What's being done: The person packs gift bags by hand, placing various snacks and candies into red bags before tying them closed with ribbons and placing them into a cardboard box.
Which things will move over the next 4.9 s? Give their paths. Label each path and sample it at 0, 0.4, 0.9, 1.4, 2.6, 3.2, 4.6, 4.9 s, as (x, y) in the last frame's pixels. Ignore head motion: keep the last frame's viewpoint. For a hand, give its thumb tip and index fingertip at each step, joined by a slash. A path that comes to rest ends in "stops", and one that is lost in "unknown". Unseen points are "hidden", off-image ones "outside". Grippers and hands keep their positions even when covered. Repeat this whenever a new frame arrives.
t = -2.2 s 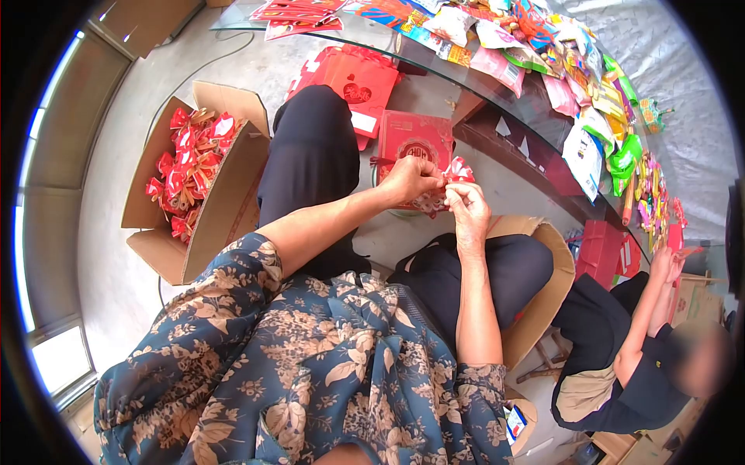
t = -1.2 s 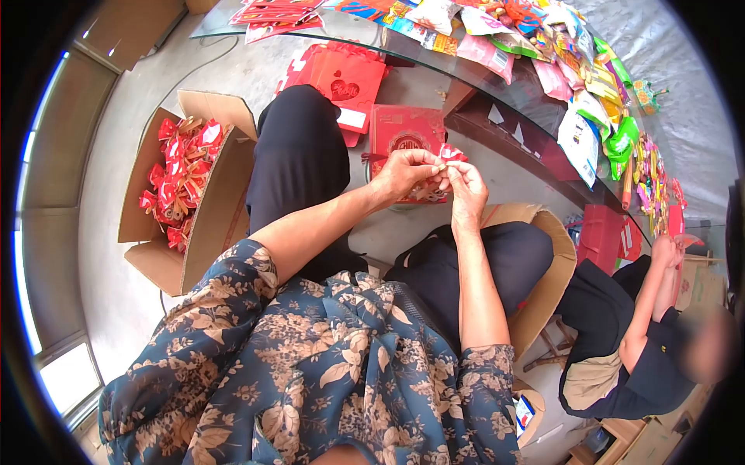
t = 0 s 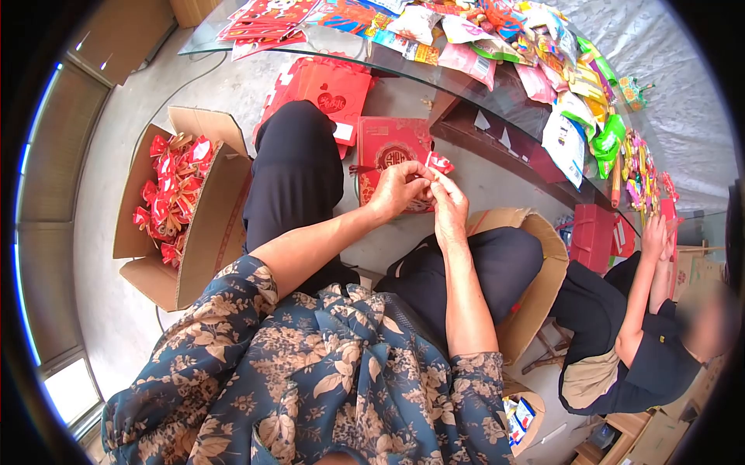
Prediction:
filled red gift bag with gold ribbon: (430, 176) (430, 176) (420, 185) (433, 190) (428, 189) (426, 184) (420, 189) (421, 190)
left hand: (428, 181)/(429, 180) (426, 183)/(428, 182) (422, 180)/(420, 175) (432, 185)/(433, 183) (427, 189)/(427, 184) (421, 181)/(418, 181) (410, 165)/(410, 171) (412, 167)/(412, 172)
right hand: (432, 183)/(431, 169) (428, 184)/(428, 171) (428, 182)/(423, 178) (442, 185)/(435, 183) (427, 193)/(432, 190) (435, 183)/(436, 182) (450, 193)/(450, 194) (421, 203)/(425, 199)

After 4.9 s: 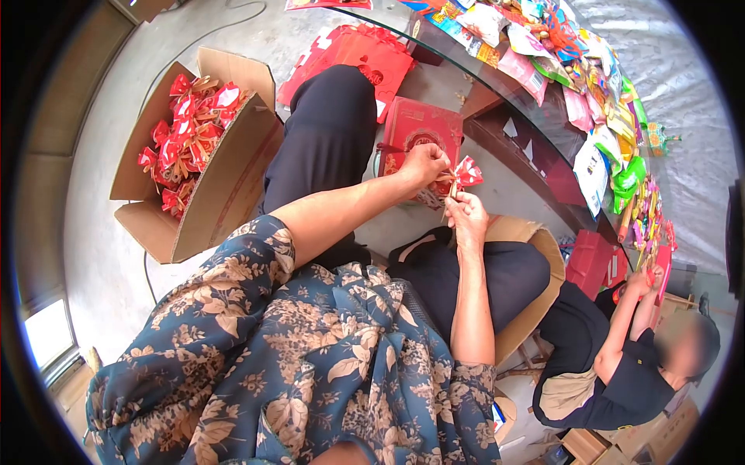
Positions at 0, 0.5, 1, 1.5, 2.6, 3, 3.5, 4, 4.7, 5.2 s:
filled red gift bag with gold ribbon: (452, 184) (450, 184) (450, 183) (452, 185) (454, 183) (457, 182) (460, 181) (460, 185) (459, 192) (465, 193)
left hand: (447, 160)/(446, 164) (449, 162)/(446, 164) (447, 157)/(446, 161) (450, 175)/(449, 174) (445, 169)/(436, 172) (445, 187)/(441, 186) (453, 187)/(443, 184) (449, 186)/(451, 175) (446, 189)/(449, 185) (451, 191)/(456, 187)
right hand: (449, 196)/(452, 193) (461, 192)/(458, 193) (463, 192)/(462, 192) (463, 190)/(459, 193) (469, 194)/(466, 195) (471, 193)/(467, 196) (469, 192)/(465, 195) (455, 199)/(452, 200) (483, 196)/(481, 197) (483, 193)/(479, 197)

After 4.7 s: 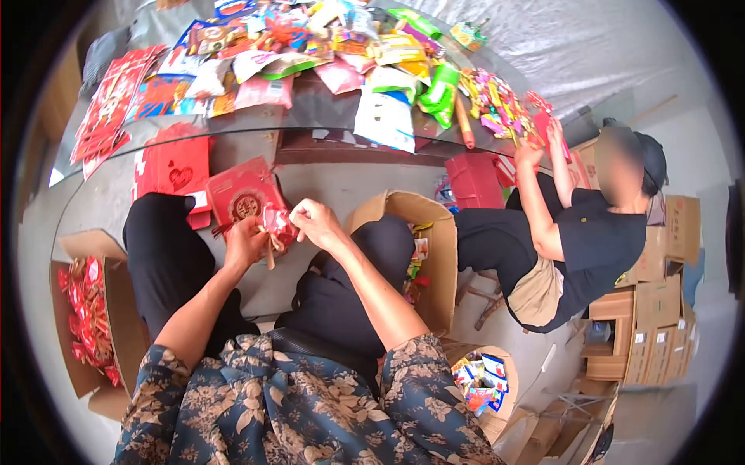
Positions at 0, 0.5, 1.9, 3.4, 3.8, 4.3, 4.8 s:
filled red gift bag with gold ribbon: (275, 228) (282, 224) (228, 188) (101, 364) (101, 353) (96, 351) hidden
left hand: (265, 234)/(267, 228) (269, 232)/(271, 226) (214, 195)/(210, 190) (91, 367)/(93, 370) (108, 354)/(107, 351) (100, 357)/(99, 354) (87, 360)/(83, 358)
right hand: (292, 217)/(294, 219) (295, 214)/(297, 218) (304, 191)/(301, 198) (286, 210)/(288, 217) (282, 219)/(280, 221) (283, 227)/(286, 231) (280, 232)/(282, 234)

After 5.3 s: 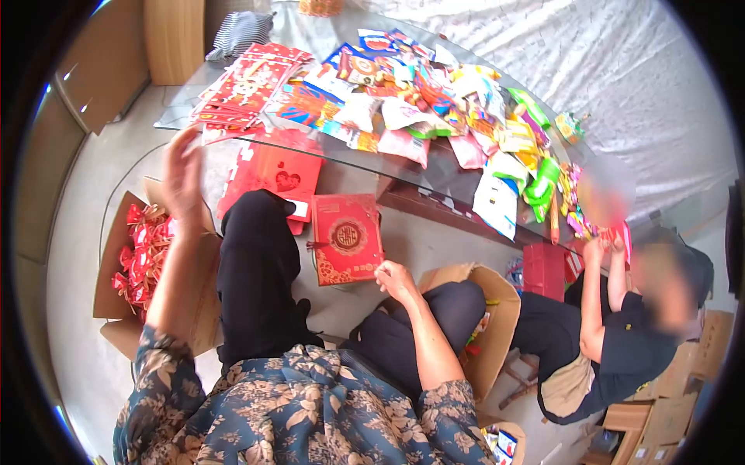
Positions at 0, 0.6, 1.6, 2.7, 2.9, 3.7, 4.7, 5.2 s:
left hand: (197, 151)/(190, 128) (337, 161)/(341, 153) (329, 167)/(331, 166) (290, 166)/(292, 164) (288, 162)/(290, 161) (254, 118)/(253, 106) (260, 108)/(255, 103) (248, 84)/(245, 86)
right hand: (376, 272)/(377, 275) (375, 276)/(377, 279) (365, 278)/(367, 277) (356, 285)/(360, 283) (358, 292)/(361, 294) (348, 285)/(351, 284) stops

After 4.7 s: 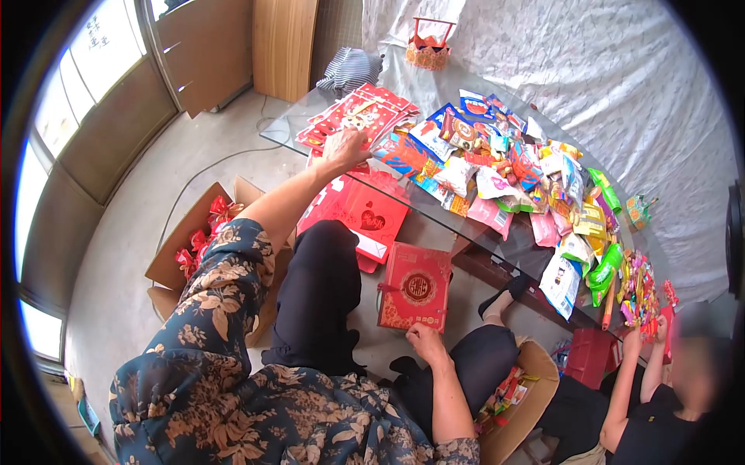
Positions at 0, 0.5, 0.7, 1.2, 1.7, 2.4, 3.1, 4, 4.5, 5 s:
red gift bag with cartoon print: (365, 115) (370, 113) (384, 120) (433, 297) (436, 312) (428, 309) (437, 303) (455, 305) (446, 307) (448, 303)
left hand: (367, 149)/(363, 144) (360, 124)/(356, 125) (390, 141)/(390, 142) (403, 357)/(411, 354) (446, 283)/(455, 271) (441, 282)/(444, 274) (429, 306)/(433, 301) (428, 327)/(435, 324) (430, 316)/(436, 311) (434, 311)/(437, 305)
right hand: (409, 334)/(411, 333) (410, 334)/(413, 333) (417, 315)/(413, 316) (450, 294)/(446, 287) (458, 306)/(454, 299) (458, 304)/(455, 294) (483, 305)/(486, 294) (447, 305)/(441, 311) (464, 306)/(454, 301) (491, 299)/(483, 293)

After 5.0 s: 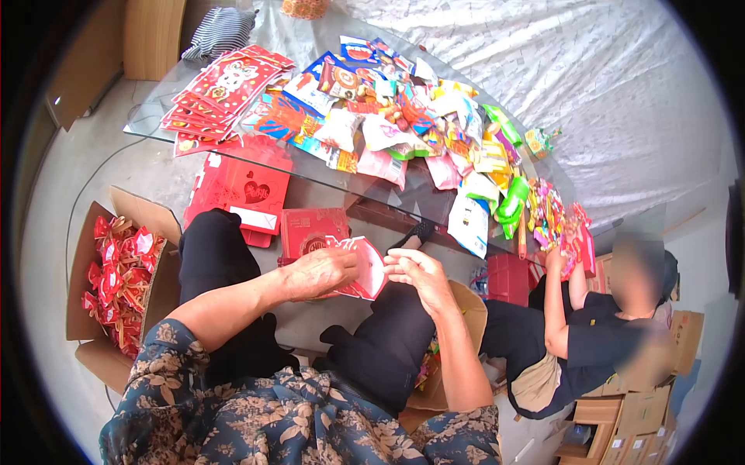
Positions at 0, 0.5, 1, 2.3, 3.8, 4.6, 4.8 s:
red gift bag with cartoon print: (356, 270) (351, 261) (344, 251) (353, 304) (346, 245) (329, 255) (329, 257)
orange and blue snack packet: (416, 109) (416, 109) (421, 100) (354, 265) (385, 265) (372, 264) (370, 264)
left hand: (344, 282)/(346, 276) (345, 271)/(345, 267) (339, 263)/(339, 258) (355, 258)/(364, 248) (352, 277)/(356, 246) (336, 270)/(343, 267) (338, 275)/(346, 271)
right hand: (402, 259)/(392, 253) (437, 132)/(448, 124) (441, 106)/(440, 109) (398, 270)/(398, 267) (394, 275)/(397, 260) (389, 269)/(396, 278) (386, 271)/(396, 274)

